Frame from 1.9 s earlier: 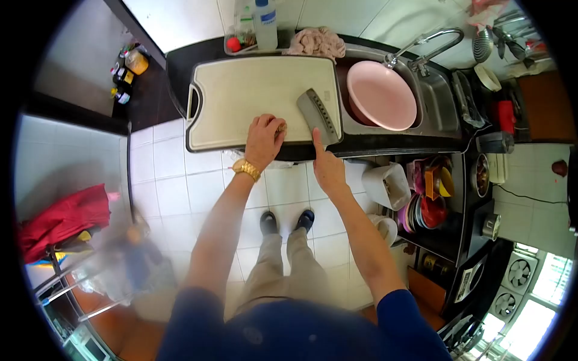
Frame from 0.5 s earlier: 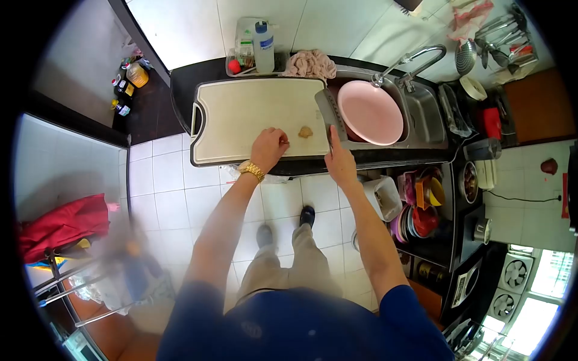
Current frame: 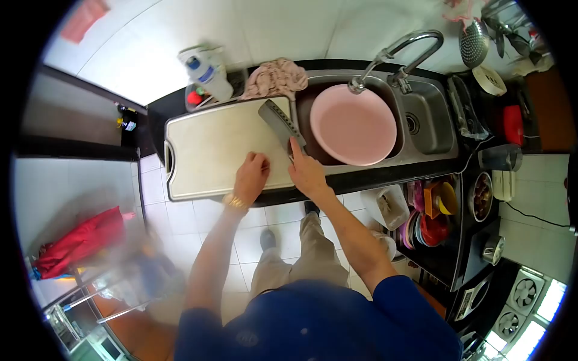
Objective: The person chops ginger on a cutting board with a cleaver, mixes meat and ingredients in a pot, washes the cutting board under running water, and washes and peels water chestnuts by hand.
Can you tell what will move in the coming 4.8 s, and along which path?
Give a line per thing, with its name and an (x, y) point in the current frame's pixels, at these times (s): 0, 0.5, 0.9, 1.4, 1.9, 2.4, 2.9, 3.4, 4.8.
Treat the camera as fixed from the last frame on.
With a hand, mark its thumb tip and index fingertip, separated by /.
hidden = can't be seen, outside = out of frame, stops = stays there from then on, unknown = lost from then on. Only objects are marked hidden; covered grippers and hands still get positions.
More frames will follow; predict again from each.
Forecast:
steel cleaver with black handle: (281, 124) (357, 133) (355, 123) (359, 117) (392, 142) (420, 290) (381, 346) outside (383, 357)
small piece of ginger: (291, 164) (330, 160) hidden hidden hidden hidden hidden hidden hidden
left hand: (268, 167)/(265, 162) (330, 148)/(335, 148) (355, 139)/(352, 147) (346, 138)/(345, 143) (372, 174)/(369, 176) (420, 265)/(418, 265) (453, 280)/(462, 274) (461, 266)/(475, 262) (463, 264)/(475, 259)
right hand: (296, 164)/(297, 139) (360, 142)/(355, 144) (354, 130)/(346, 135) (343, 127)/(342, 128) (382, 159)/(372, 160) (408, 294)/(405, 296) (373, 346)/(371, 348) outside outside

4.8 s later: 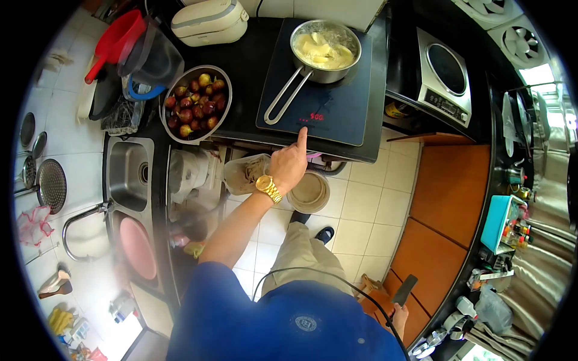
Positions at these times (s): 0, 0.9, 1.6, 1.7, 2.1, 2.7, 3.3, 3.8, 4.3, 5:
steel cleaver with black handle: (405, 291) (455, 287) (500, 283) (500, 282) (508, 273) hidden hidden hidden hidden hidden
small piece of ginger: hidden hidden (461, 262) (467, 265) (477, 259) (492, 251) (444, 343) outside outside hidden
left hand: (300, 156)/(301, 125) (370, 215)/(373, 210) (472, 262)/(469, 261) (477, 264)/(474, 265) (488, 267)/(487, 265) (501, 252)/(499, 249) (448, 346)/(445, 347) outside outside outside
right hand: (398, 303)/(396, 305) (448, 299)/(447, 298) (496, 287)/(496, 282) (497, 285)/(497, 280) (508, 276)/(508, 275) (496, 272)/(496, 268) (383, 344)/(382, 341) (330, 342)/(330, 340) outside/(296, 359) outside

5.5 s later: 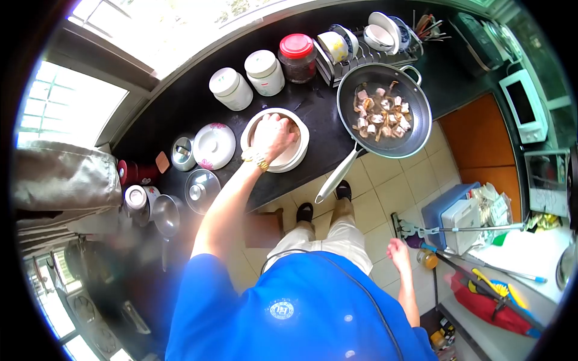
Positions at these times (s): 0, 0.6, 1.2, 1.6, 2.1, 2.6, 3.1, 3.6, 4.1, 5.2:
large handful of meat chunks and brown strips: (382, 116) (382, 116) (385, 125) (378, 111) (385, 100) (350, 80) (271, 134) stops
left hand: (292, 134)/(287, 125) (360, 126)/(358, 109) (374, 137)/(375, 103) (382, 123)/(370, 101) (393, 115)/(377, 93) (354, 99)/(334, 71) (268, 151)/(255, 128) (266, 148)/(258, 132) (290, 132)/(285, 120) (383, 129)/(374, 121)
right hand: (391, 246)/(391, 242) (406, 118)/(408, 98) (395, 133)/(391, 105) (380, 114)/(377, 98) (386, 105)/(380, 88) (345, 87)/(338, 66) (278, 134)/(268, 119) (277, 124)/(270, 120) (342, 107)/(339, 99) (379, 123)/(375, 118)

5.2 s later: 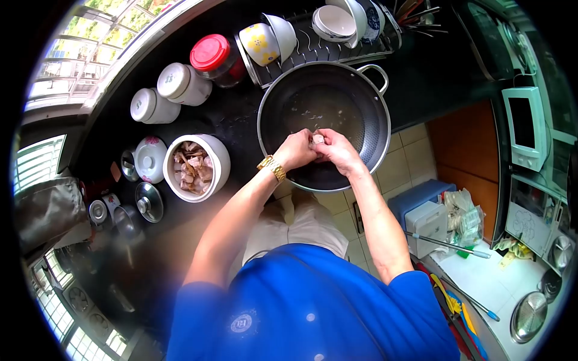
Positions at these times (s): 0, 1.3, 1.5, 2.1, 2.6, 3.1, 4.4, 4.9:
small handful of meat chunks and brown strips: (318, 140) (181, 196) (188, 190) hidden hidden (193, 189) hidden hidden
left hand: (318, 152)/(311, 137) (170, 200)/(167, 193) (189, 196)/(184, 188) (197, 195)/(193, 191) (194, 194)/(193, 192) (177, 194)/(176, 189) (210, 267)/(210, 266) (237, 263)/(238, 261)
right hand: (313, 145)/(312, 134) (188, 181)/(183, 171) (190, 182)/(184, 177) (197, 181)/(190, 175) (195, 185)/(192, 180) (196, 182)/(196, 175) (163, 217)/(157, 206) (246, 223)/(247, 221)

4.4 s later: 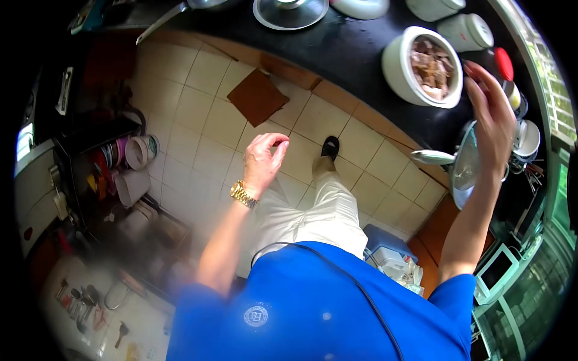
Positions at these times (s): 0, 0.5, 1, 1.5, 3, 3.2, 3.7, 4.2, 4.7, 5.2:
thin brown ingredient strip: hidden hidden hidden (287, 126) (486, 151) (484, 155) (472, 129) (469, 125) (478, 133) (462, 65)
left hand: (286, 144)/(285, 141) (246, 159)/(247, 159) (263, 155)/(263, 152) (274, 153)/(275, 152) (370, 115)/(368, 109) (358, 100)/(355, 96) (359, 90)/(356, 86) (352, 91)/(349, 88) (393, 68)/(393, 64) (415, 82)/(425, 72)
right hand: (466, 80)/(466, 65) (289, 132)/(290, 131) (278, 111)/(281, 109) (291, 130)/(292, 131) (486, 153)/(487, 147) (483, 162)/(484, 155) (471, 141)/(474, 130) (468, 133)/(468, 126) (477, 133)/(477, 132) (464, 79)/(466, 73)

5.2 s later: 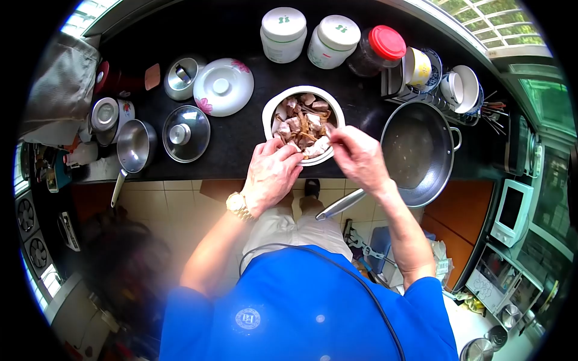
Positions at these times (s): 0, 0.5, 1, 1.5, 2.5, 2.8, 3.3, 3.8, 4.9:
dark wok with long steel handle: (416, 154) (416, 154) (417, 155) (419, 162) (295, 250) (197, 303) (165, 341) outside (159, 356)
thin brown ingredient strip: (329, 131) (308, 139) hidden hidden hidden hidden hidden hidden hidden
left hand: (298, 170)/(302, 156) (294, 160)/(299, 149) (362, 206)/(356, 197) (376, 248)/(375, 237) (261, 330)/(260, 327) (269, 341)/(270, 338) (261, 346)/(261, 343) (243, 345)/(244, 342) (224, 351)/(224, 349)
right hand: (337, 144)/(335, 138) (321, 146)/(319, 140) (434, 206)/(425, 212) (390, 215)/(386, 214) (325, 338)/(329, 336) (251, 357)/(253, 356) (180, 357)/(180, 356) outside (157, 350)/(155, 348)

